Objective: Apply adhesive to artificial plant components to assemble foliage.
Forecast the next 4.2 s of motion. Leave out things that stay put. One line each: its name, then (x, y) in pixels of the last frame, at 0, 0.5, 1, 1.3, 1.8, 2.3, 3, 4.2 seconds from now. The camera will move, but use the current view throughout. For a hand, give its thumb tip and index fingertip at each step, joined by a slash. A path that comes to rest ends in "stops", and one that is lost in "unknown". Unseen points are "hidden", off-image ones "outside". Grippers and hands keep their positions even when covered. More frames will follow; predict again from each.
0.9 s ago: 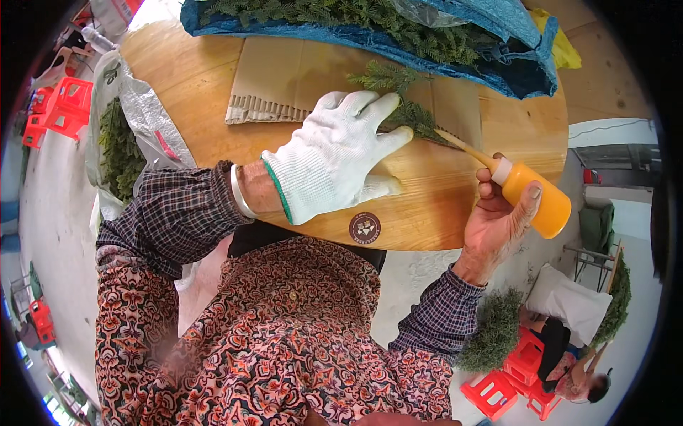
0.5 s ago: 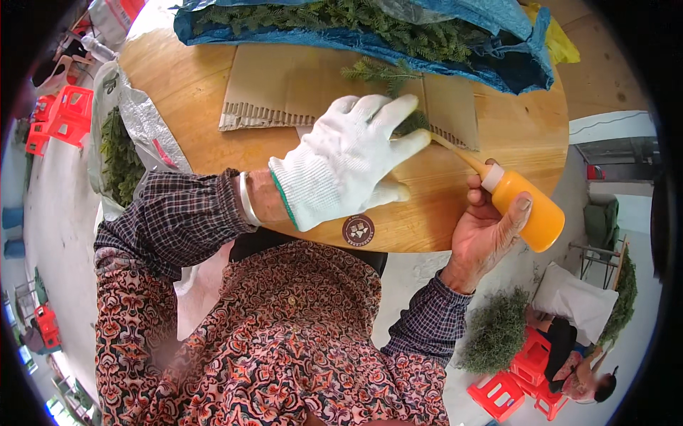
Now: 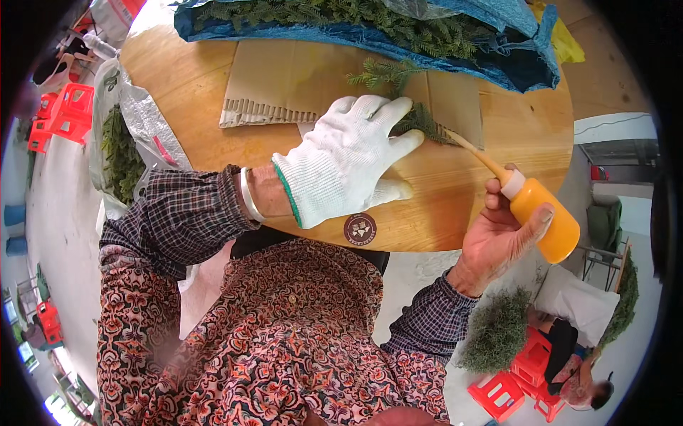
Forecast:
right hand: (546, 207)/(528, 179) (539, 194)/(522, 171) (541, 202)/(524, 180) (541, 204)/(525, 181) (544, 209)/(530, 189) (546, 214)/(531, 195) unknown

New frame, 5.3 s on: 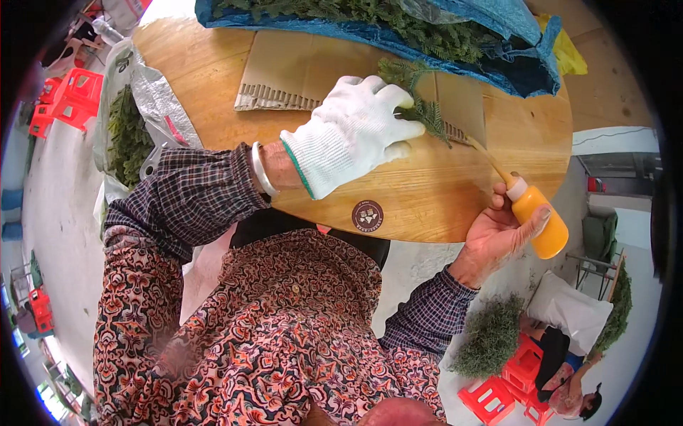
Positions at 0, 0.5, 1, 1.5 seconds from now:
orange squeeze glue bottle: (537, 217) (536, 212) (535, 210) (534, 199)
green artificial fir sprig: (426, 115) (430, 121) (387, 50) (142, 118)
left hand: (394, 153)/(415, 124) (409, 123)/(418, 106) (343, 83)/(359, 74) (141, 130)/(139, 126)
right hand: (550, 213)/(531, 191) (550, 207)/(531, 185) (546, 203)/(525, 177) (550, 195)/(526, 169)

